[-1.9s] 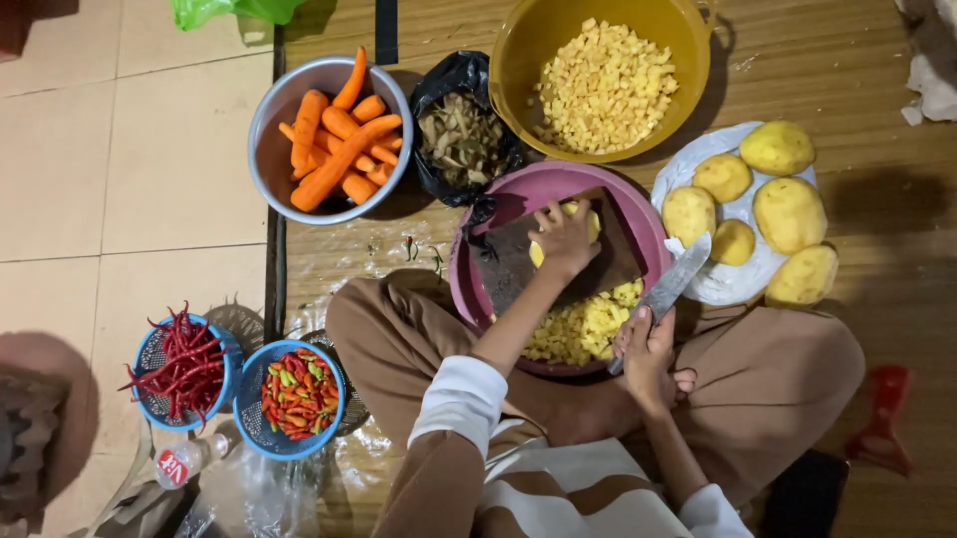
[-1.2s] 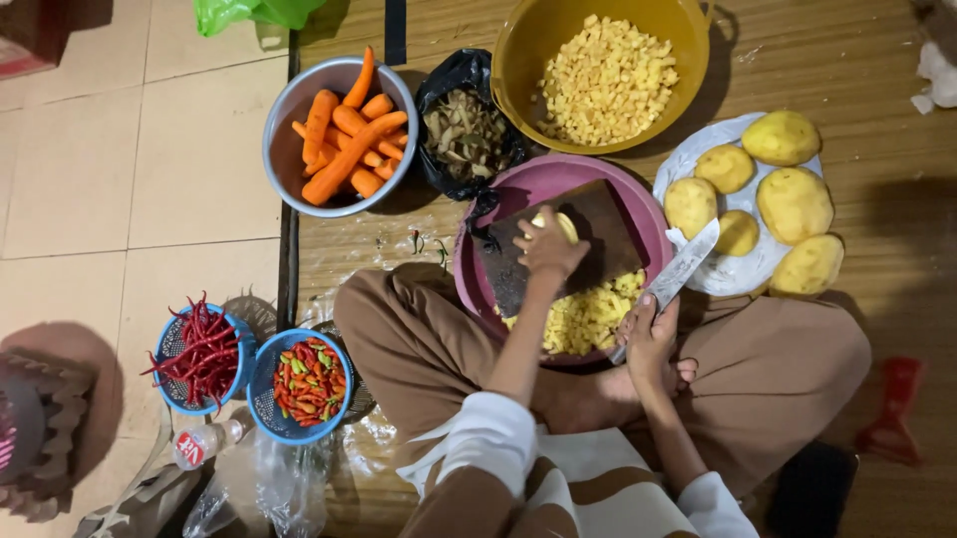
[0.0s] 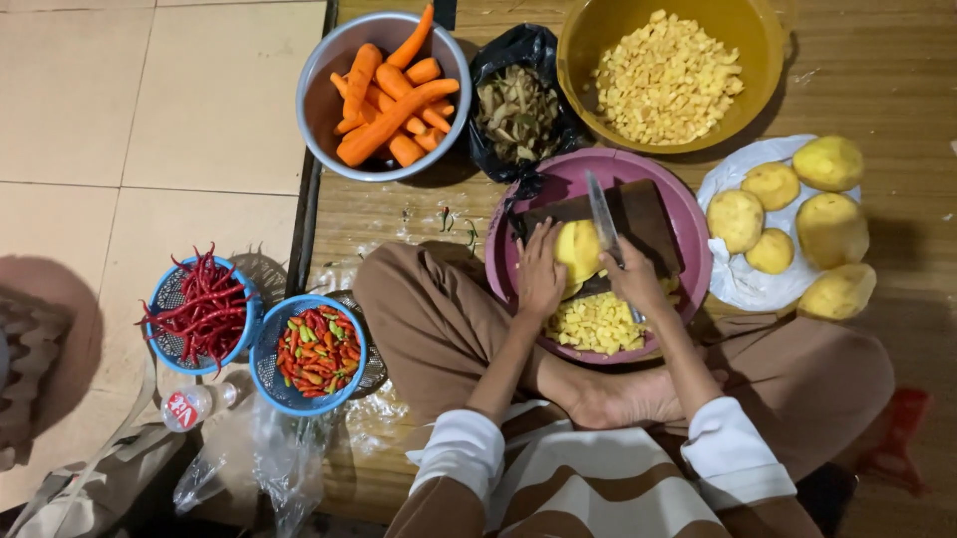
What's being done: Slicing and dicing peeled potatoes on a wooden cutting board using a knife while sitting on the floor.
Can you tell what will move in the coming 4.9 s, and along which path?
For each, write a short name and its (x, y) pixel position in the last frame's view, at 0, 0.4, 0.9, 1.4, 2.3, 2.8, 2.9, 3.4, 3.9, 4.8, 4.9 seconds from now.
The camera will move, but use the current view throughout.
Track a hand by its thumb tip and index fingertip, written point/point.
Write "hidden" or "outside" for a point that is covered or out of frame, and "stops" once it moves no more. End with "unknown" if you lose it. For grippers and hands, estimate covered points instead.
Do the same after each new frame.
kitchen knife: (607, 233) (596, 225) (576, 230) (605, 238) (600, 254) (602, 256) (601, 253) (596, 256) (591, 255) (579, 253) (575, 251)
left hand: (559, 264)/(560, 224) (567, 298)/(540, 233) (564, 299)/(541, 237) (563, 295)/(527, 241) (583, 249)/(569, 226) (584, 245)/(565, 235) (583, 245)/(562, 238) (580, 242)/(559, 237) (570, 240)/(558, 238) (563, 242)/(557, 242) (562, 241)/(556, 241)
right hand: (593, 261)/(600, 243) (589, 249)/(595, 255) (568, 256)/(589, 265) (597, 254)/(594, 275) (607, 304)/(611, 284) (619, 287)/(621, 286) (619, 292)/(619, 279) (612, 277)/(614, 289) (601, 264)/(614, 290) (591, 283)/(601, 279) (586, 286)/(595, 269)

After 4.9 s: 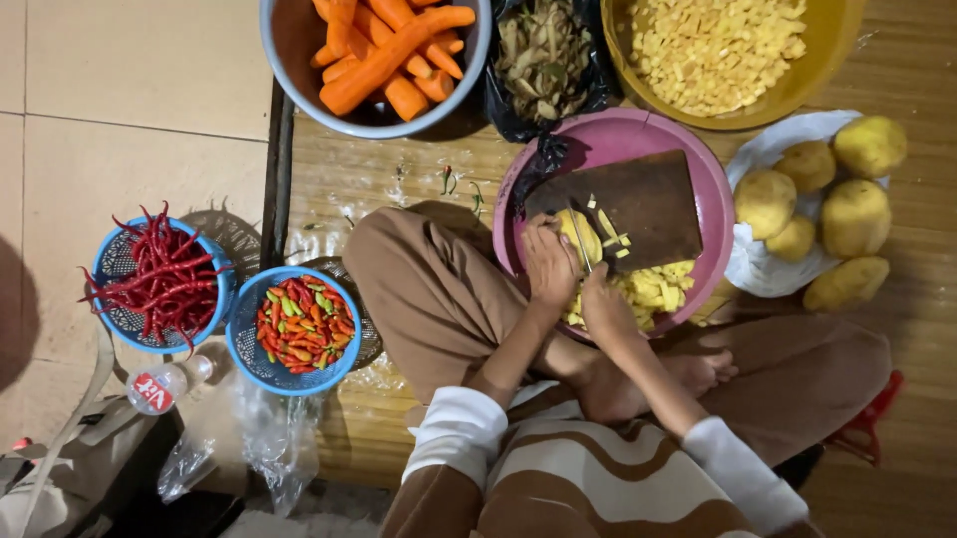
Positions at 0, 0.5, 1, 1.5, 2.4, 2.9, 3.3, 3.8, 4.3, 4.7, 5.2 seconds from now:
kitchen knife: (582, 247) (580, 250) (570, 258) (578, 262) (592, 271) (588, 274) (589, 265) (586, 268) (582, 263) stops
peeled potato: (576, 239) (575, 238) (571, 238) (577, 247) (587, 263) (586, 266) (586, 256) stops
left hand: (566, 232)/(558, 231) (562, 231)/(554, 226) (554, 234)/(550, 224) (562, 228)/(551, 222) (600, 207)/(599, 184) (642, 218)/(647, 184) (634, 207)/(643, 180) (627, 206)/(628, 190) (560, 191)/(571, 172) (572, 259)/(550, 238) (566, 258)/(546, 243)
right hand: (593, 289)/(601, 266) (590, 287)/(605, 277) (590, 268)/(583, 286) (582, 300)/(599, 287) (591, 302)/(610, 292) (590, 302)/(601, 291) (600, 273)/(602, 295) (601, 298)/(602, 281) (586, 298)/(603, 288) (597, 304)/(605, 291) (598, 304)/(605, 282)

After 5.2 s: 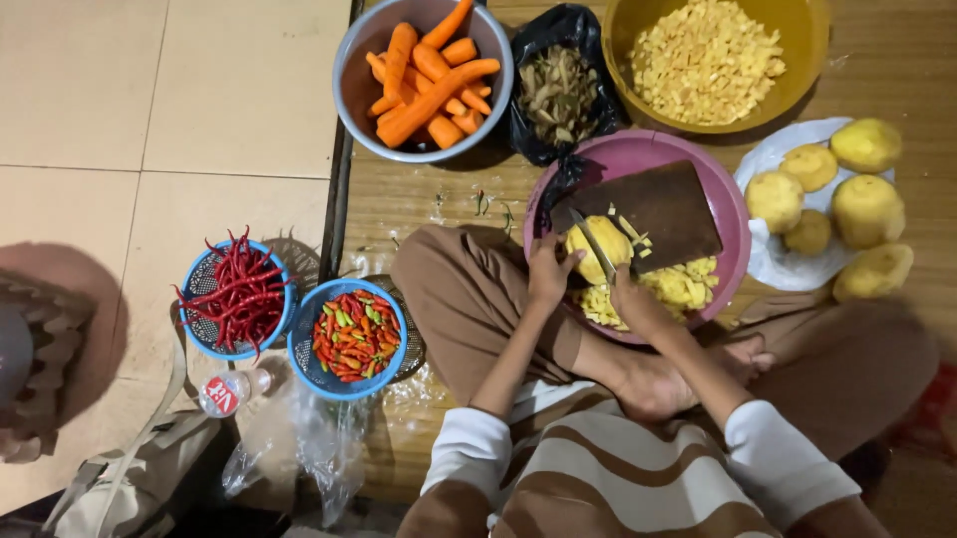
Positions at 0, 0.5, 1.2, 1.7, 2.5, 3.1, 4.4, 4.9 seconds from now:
kitchen knife: (597, 251) (597, 252) (591, 248) (578, 233) (587, 252) (597, 268) (580, 249) (581, 245)
right hand: (615, 291)/(621, 272) (615, 283)/(618, 281) (613, 290)/(613, 285) (598, 254)/(605, 278) (605, 291)/(620, 275) (620, 313)/(626, 306) (609, 288)/(617, 279) (605, 292)/(618, 272)

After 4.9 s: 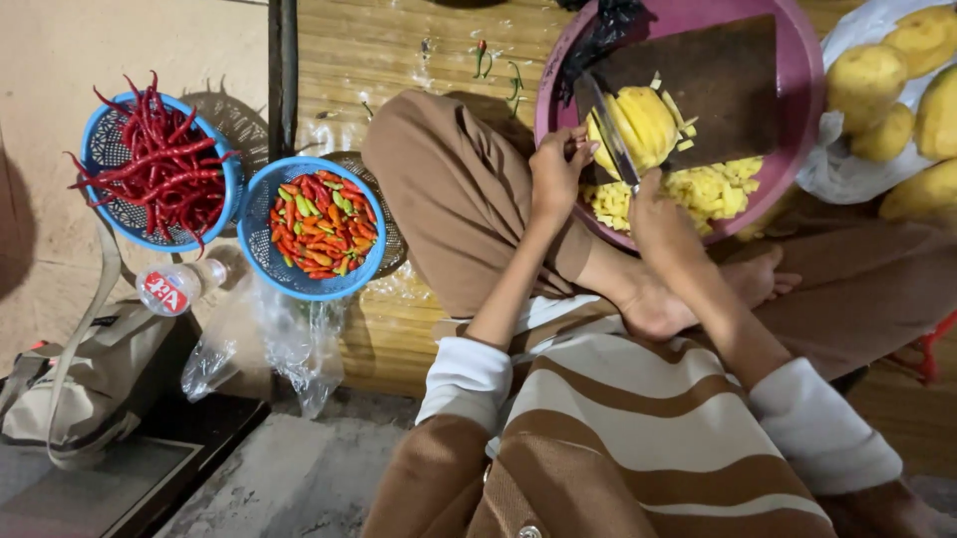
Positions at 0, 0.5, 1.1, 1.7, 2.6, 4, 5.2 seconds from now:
kitchen knife: (615, 138) (606, 140) (605, 137) (685, 133) (742, 160) (692, 144) (663, 123)
left hand: (600, 144)/(591, 131) (600, 141)/(593, 129) (599, 144)/(589, 133) (632, 128)/(576, 127) (658, 156)/(620, 91) (659, 126)/(649, 97) (644, 120)/(639, 95)
right hand: (636, 203)/(654, 177) (635, 197)/(648, 179) (630, 195)/(642, 175) (674, 207)/(697, 189) (718, 226)/(733, 225) (700, 202)/(701, 201) (660, 180)/(674, 167)

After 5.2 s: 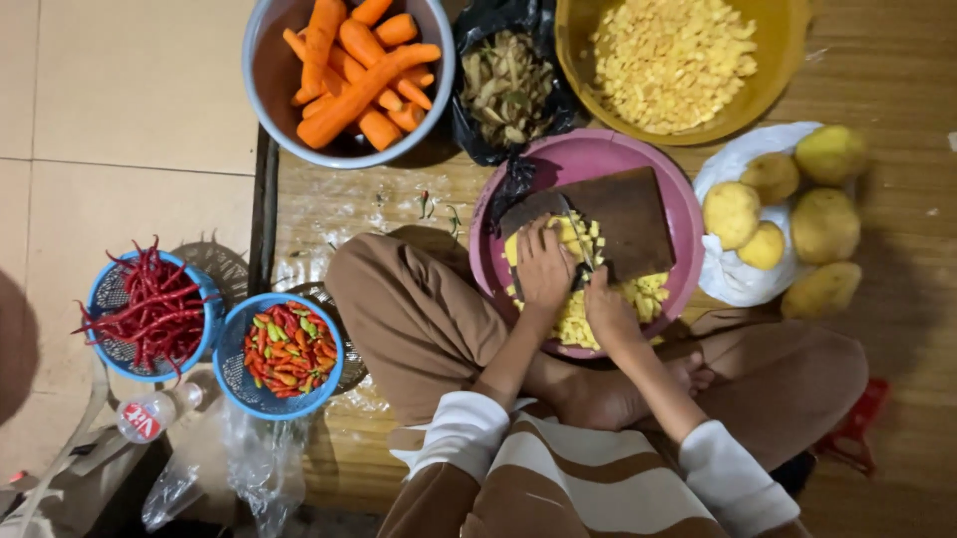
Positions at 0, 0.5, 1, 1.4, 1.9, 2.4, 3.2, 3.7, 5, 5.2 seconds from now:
kitchen knife: (583, 242) (590, 258) (577, 242) (585, 255) (575, 242) (575, 257) (567, 245) (567, 250) (567, 253) (568, 267)
peeled potato: (550, 244) (555, 247) (553, 245) (557, 245) (553, 239) (554, 244) (566, 244) (566, 243) (571, 244) (569, 250)
left hand: (562, 244)/(556, 225) (561, 249)/(552, 225) (556, 250)/(549, 225) (559, 249)/(550, 228) (558, 245)/(550, 225) (557, 249)/(548, 231) (558, 248)/(548, 234) stops
right hand: (587, 288)/(599, 276) (596, 308)/(609, 295) (581, 285)/(596, 271) (595, 314)/(610, 303) (583, 284)/(592, 273) (584, 312)/(600, 295) (580, 294)/(589, 276) (575, 264)/(585, 292) (583, 302)/(590, 279) (586, 312)/(589, 293)

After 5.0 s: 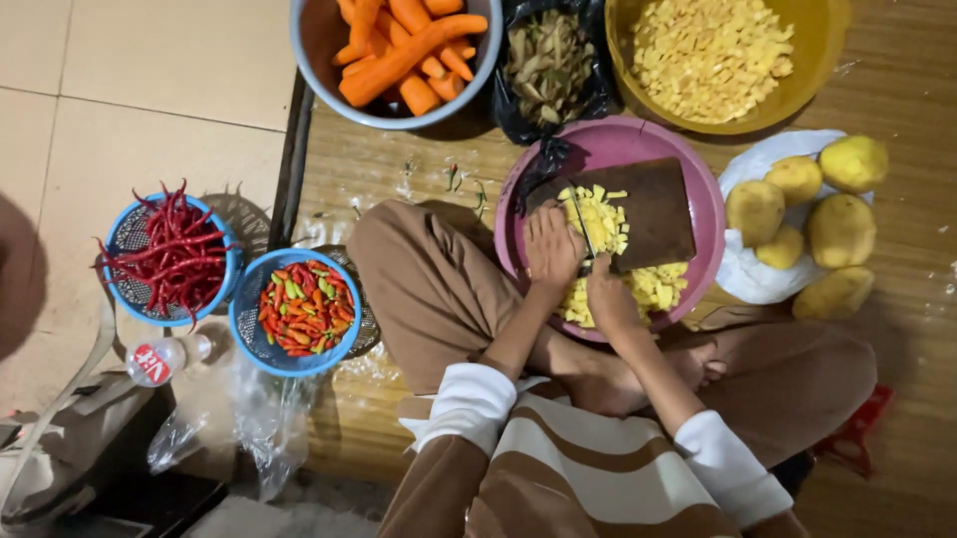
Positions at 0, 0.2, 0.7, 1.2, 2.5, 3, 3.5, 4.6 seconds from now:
left hand: (577, 227)/(563, 218) (572, 231)/(562, 216) (570, 234)/(561, 219) (570, 239)/(559, 221) (565, 222)/(559, 211) (564, 228)/(558, 215) (562, 227)/(553, 219) (558, 235)/(552, 224)
right hand: (596, 281)/(604, 260) (599, 290)/(602, 273) (590, 293)/(602, 275) (589, 280)/(598, 261) (595, 274)/(600, 255) (587, 240)/(588, 280) (592, 299)/(606, 285) (590, 297)/(606, 279)

